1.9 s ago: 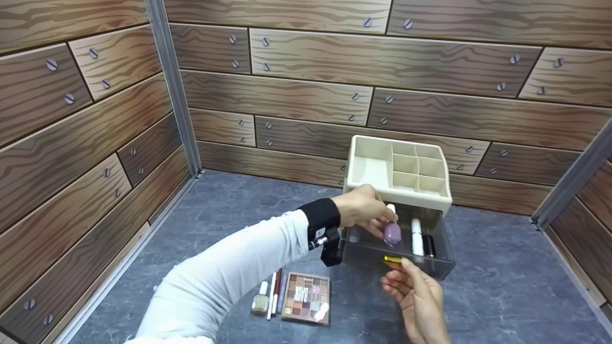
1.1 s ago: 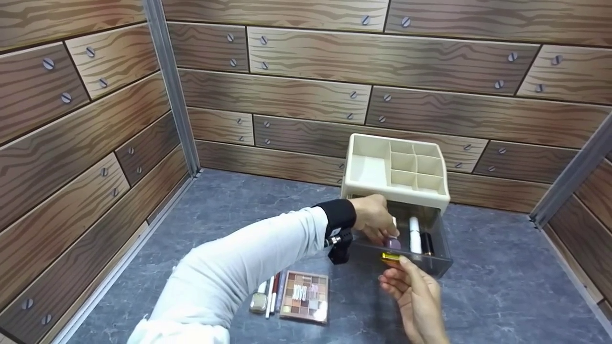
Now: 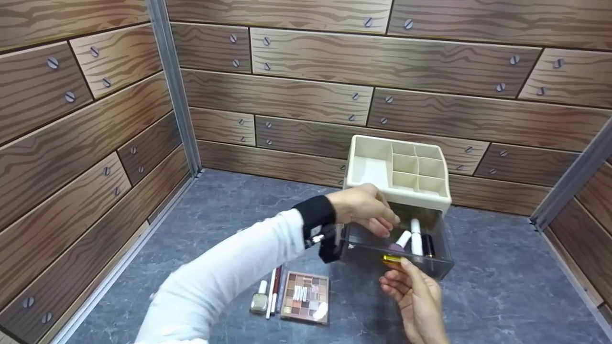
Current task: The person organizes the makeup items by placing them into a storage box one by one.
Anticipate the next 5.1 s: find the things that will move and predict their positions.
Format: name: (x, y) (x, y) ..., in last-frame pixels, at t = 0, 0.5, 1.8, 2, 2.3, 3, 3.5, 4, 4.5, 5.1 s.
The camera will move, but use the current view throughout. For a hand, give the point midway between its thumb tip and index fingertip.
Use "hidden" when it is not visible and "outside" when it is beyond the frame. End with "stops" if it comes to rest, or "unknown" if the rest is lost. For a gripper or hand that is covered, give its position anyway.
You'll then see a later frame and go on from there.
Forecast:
beige nail polish bottle: (259, 299) (259, 299) (259, 299) (259, 299) (259, 299) (260, 298) (254, 295) (255, 286) (273, 262) (282, 246)
left hand: (402, 226) (369, 220) (285, 272) (280, 280) (277, 286) (273, 295) (270, 291) (273, 281) (290, 256) (300, 239)

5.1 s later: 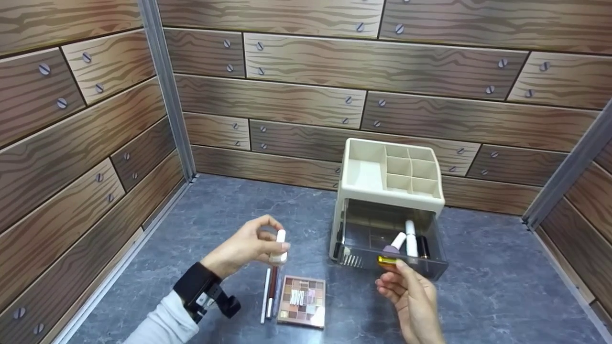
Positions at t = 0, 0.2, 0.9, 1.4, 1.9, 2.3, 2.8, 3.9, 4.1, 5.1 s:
beige nail polish bottle: (278, 249) (289, 237) (334, 220) (367, 222) (370, 233) (373, 241) (373, 244) (364, 236) stops
left hand: (296, 243) (305, 230) (349, 212) (381, 214) (384, 221) (386, 230) (381, 233) (369, 152) (359, 151) (355, 170)

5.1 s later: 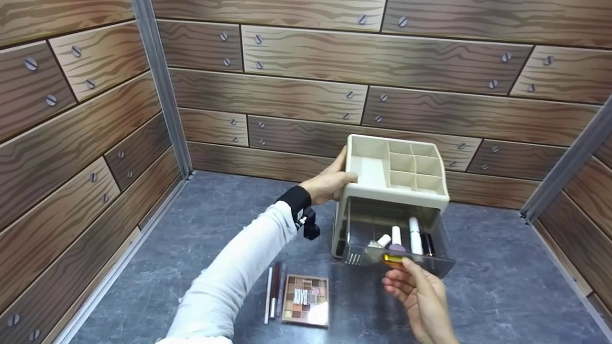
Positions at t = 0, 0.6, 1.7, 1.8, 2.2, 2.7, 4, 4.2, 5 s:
smoky transparent drawer with gold handle: (398, 241) (399, 238) (395, 226) (395, 225) (392, 218) stops
smoky transparent drawer with gold handle: hidden hidden hidden hidden (374, 236) (374, 236) (382, 236) (384, 236) (386, 240)
right hand: (406, 264) (407, 259) (403, 241) (403, 239) (399, 226) (399, 216) (386, 241) (391, 237) (393, 248)

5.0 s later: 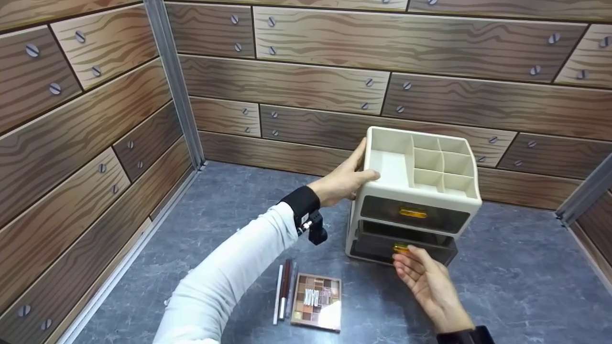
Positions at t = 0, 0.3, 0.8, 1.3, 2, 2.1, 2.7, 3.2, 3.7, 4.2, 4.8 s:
smoky transparent drawer with gold handle: (405, 244) (404, 244) (406, 254) (404, 263) (399, 270) (400, 268) (405, 269) stops
left hand: (378, 159) (379, 158) (378, 160) (379, 159) (376, 158) (377, 157) (373, 162) (342, 200) (298, 263) (287, 280) (285, 286)
right hand: (413, 251) (413, 252) (413, 268) (410, 284) (403, 295) (404, 293) (410, 293) (408, 293) (410, 294) (408, 294) (404, 292)

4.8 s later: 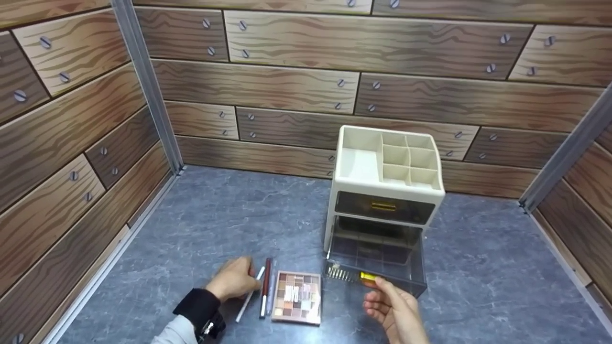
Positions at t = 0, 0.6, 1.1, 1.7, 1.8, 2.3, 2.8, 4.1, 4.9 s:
white makeup pencil: (251, 293) (251, 285) (269, 268) (302, 251) (309, 250) (326, 247) (345, 246) (376, 248) (392, 254)
left hand: (266, 283) (265, 276) (282, 262) (316, 249) (321, 247) (338, 243) (357, 244) (383, 249) (392, 252)

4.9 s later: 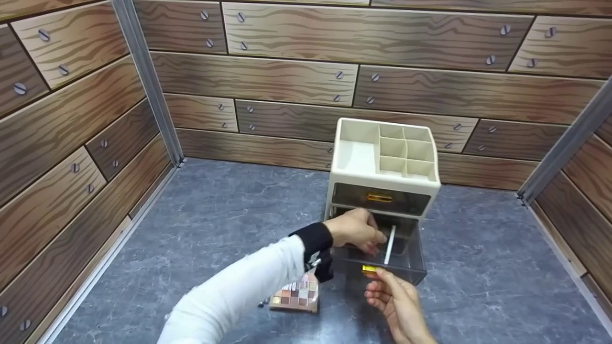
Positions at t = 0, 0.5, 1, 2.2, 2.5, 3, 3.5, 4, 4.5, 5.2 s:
dark red makeup pencil with silver cap: (259, 283) (259, 283) (259, 283) (265, 276) (264, 275) (262, 276) (267, 267) (279, 261) (294, 255) (332, 241)
left hand: (388, 243) (367, 232) (311, 243) (273, 276) (273, 276) (270, 274) (276, 265) (286, 257) (301, 252) (336, 240)

